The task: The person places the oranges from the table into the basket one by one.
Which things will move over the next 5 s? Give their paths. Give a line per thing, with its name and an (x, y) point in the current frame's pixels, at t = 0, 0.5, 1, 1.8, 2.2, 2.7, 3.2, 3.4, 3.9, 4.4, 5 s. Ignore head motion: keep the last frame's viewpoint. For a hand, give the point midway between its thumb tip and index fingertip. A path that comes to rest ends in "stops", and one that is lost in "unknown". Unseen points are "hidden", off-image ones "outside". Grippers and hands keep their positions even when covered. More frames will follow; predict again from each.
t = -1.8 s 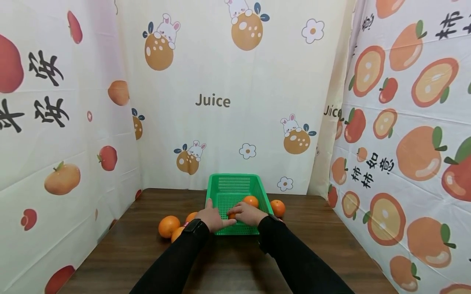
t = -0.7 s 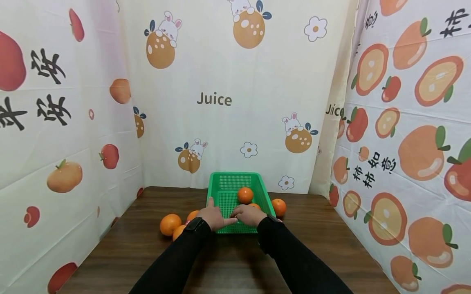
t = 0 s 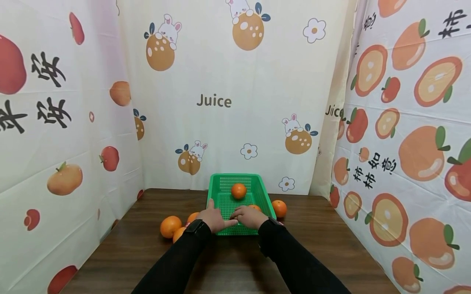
right hand: (233, 220) (233, 219) (238, 214) (266, 209) (274, 208) (280, 206) (276, 205) (275, 206) (271, 209) stops

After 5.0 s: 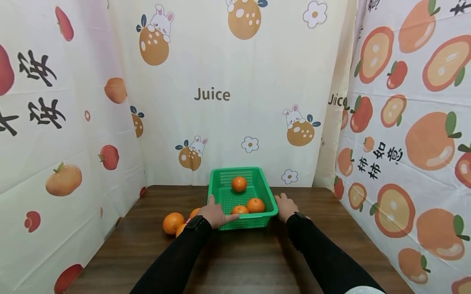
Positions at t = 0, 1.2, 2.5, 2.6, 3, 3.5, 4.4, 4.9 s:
orange: hidden (284, 224) (283, 236) (283, 237) (282, 242) (278, 246) (277, 248) (275, 250)
right hand: (275, 206) (282, 222) (280, 233) (280, 234) (278, 240) (275, 244) (273, 249) (270, 250)

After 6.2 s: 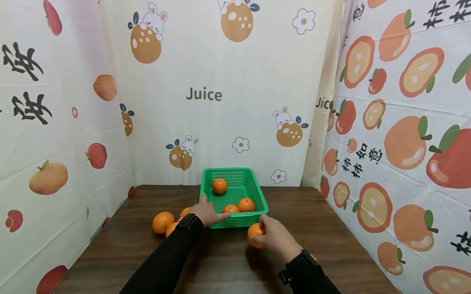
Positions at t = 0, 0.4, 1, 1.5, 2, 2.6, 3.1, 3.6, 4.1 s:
orange: (258, 235) (255, 230) (253, 220) (251, 216) (248, 210) (247, 209) (245, 208) (244, 205) (244, 203)
right hand: (255, 237) (254, 230) (254, 222) (252, 218) (249, 214) (249, 209) (247, 207) (246, 204) (246, 201)

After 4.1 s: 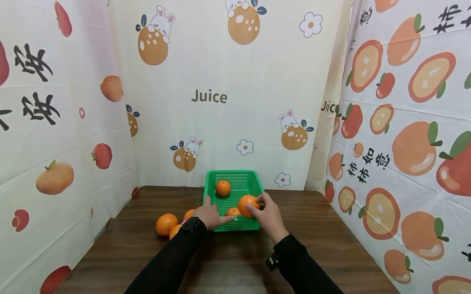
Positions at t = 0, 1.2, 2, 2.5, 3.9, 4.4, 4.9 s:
orange: (249, 207) (243, 203) (243, 202) (252, 197) (251, 202) (250, 205) (248, 205)
right hand: (251, 204) (245, 201) (246, 199) (253, 192) (246, 203) (244, 208) (241, 209)

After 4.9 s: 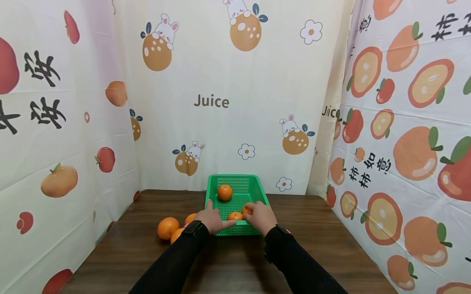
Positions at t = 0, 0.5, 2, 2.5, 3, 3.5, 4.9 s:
right hand: (243, 213) (245, 214) (247, 219) (248, 219) (249, 210) (257, 210) (259, 210)

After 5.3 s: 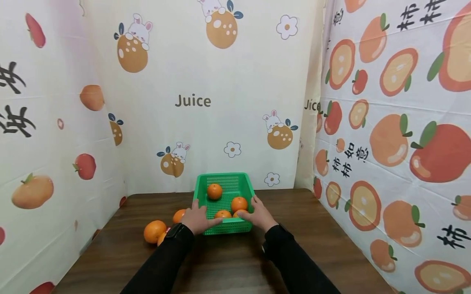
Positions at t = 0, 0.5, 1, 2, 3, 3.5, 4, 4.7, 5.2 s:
orange: (167, 242) (167, 242) (167, 242) (167, 242) (172, 244) (172, 245) (173, 245) (177, 248) (183, 240)
orange: (155, 232) (155, 232) (155, 232) (154, 231) (147, 220) (137, 215) (143, 218) (153, 223) (144, 224)
left hand: (212, 215) (212, 214) (203, 210) (176, 224) (180, 246) (179, 250) (179, 251) (184, 254) (190, 245)

